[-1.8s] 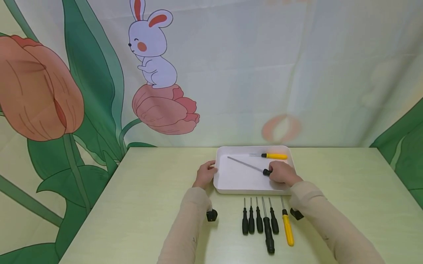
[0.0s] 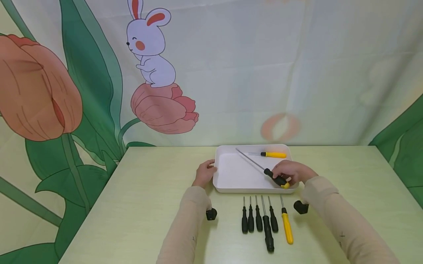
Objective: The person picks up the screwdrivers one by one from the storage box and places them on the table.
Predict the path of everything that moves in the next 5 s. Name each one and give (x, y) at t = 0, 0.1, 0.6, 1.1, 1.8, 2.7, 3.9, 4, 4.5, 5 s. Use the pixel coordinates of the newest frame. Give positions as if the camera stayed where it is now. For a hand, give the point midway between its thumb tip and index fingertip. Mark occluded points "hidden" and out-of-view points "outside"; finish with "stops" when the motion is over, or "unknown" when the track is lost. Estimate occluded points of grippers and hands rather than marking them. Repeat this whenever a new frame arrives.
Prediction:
long screwdriver with black handle and yellow cap: (266, 171) (266, 170) (267, 169) (272, 169) (279, 171) (282, 184) (292, 205) (293, 207) (295, 215) (297, 223)
right hand: (261, 171) (261, 171) (262, 171) (265, 172) (270, 176) (273, 187) (282, 208) (282, 210) (284, 217) (286, 225)

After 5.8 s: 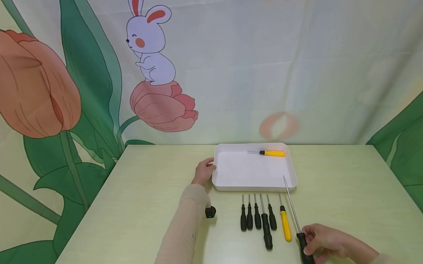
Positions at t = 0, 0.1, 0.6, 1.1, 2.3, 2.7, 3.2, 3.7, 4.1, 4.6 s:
long screwdriver with black handle and yellow cap: (299, 230) (299, 232) (300, 237) (302, 241) stops
right hand: (288, 233) (288, 233) (289, 240) (291, 243) (291, 246) (291, 245) (291, 245) (289, 244) stops

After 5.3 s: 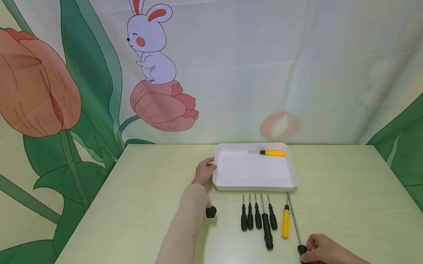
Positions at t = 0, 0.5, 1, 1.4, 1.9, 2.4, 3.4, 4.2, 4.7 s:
right hand: (288, 240) (290, 235) (288, 216) (283, 202) (276, 185) (270, 170) (262, 153) (257, 153) (259, 153)

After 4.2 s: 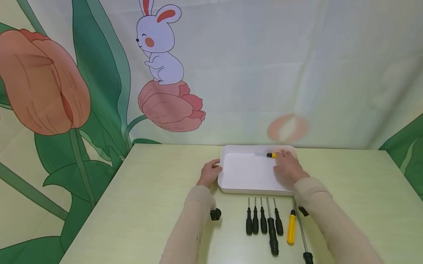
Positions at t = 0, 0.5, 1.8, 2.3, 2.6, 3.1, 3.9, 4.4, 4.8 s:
yellow-handled screwdriver: (275, 155) (275, 156) (273, 163) (274, 165) (275, 167) (275, 165) (275, 168) (281, 173) (288, 177)
right hand: (264, 156) (265, 156) (266, 163) (267, 164) (267, 166) (264, 166) (264, 167) (269, 173) (275, 176)

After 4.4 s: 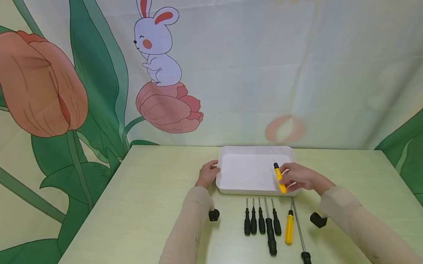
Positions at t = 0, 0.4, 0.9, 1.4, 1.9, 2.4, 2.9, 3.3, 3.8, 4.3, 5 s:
yellow-handled screwdriver: (278, 173) (286, 178) (294, 186) (301, 195) (306, 209) (310, 218) (312, 223) stops
right hand: (267, 173) (272, 177) (279, 184) (286, 193) (290, 204) (294, 213) (297, 218) stops

